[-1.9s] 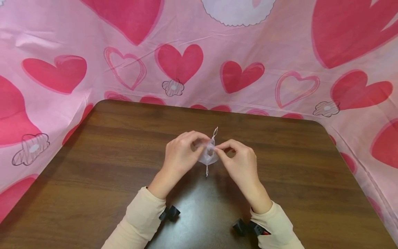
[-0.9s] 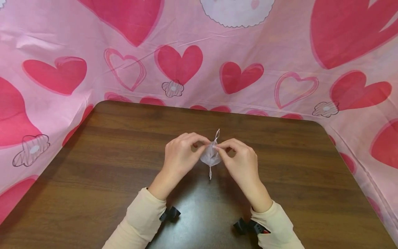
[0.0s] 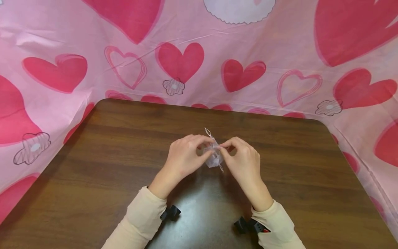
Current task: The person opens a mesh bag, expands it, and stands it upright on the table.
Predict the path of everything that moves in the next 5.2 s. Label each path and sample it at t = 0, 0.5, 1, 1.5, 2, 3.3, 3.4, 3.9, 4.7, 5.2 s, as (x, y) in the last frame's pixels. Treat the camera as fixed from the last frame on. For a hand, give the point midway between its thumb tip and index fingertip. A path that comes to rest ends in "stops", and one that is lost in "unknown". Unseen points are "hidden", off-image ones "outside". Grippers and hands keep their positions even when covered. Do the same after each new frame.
small translucent mesh drawstring bag: (213, 155) (208, 150) (213, 151) (208, 153) (208, 148) (209, 154) (207, 153) (210, 149) (211, 153) (210, 149)
left hand: (213, 147) (203, 140) (210, 144) (204, 142) (202, 137) (202, 146) (201, 145) (200, 142) (207, 146) (203, 144)

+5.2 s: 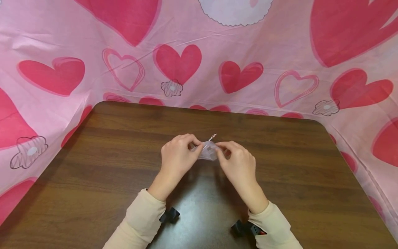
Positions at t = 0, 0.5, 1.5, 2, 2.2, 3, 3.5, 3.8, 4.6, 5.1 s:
small translucent mesh drawstring bag: (208, 151) (211, 151) (211, 149) (209, 151) (209, 150) (210, 143) (207, 143) (209, 142) (211, 151) (209, 146)
left hand: (202, 145) (206, 147) (206, 143) (205, 140) (203, 138) (205, 139) (198, 137) (197, 137) (202, 142) (197, 137)
right hand: (217, 147) (219, 150) (220, 147) (212, 151) (211, 153) (219, 147) (218, 148) (223, 144) (220, 144) (225, 141)

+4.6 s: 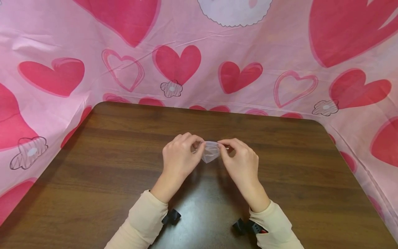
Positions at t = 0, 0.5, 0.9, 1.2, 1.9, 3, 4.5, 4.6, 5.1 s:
small translucent mesh drawstring bag: (211, 151) (209, 147) (210, 141) (213, 141) (215, 140) (206, 163) (207, 166) stops
left hand: (202, 143) (197, 137) (196, 135) (200, 138) (200, 146) (200, 150) (199, 159) (198, 159) (195, 160)
right hand: (220, 144) (225, 141) (229, 140) (231, 140) (230, 139) (217, 156) (209, 154) (209, 158) (214, 159)

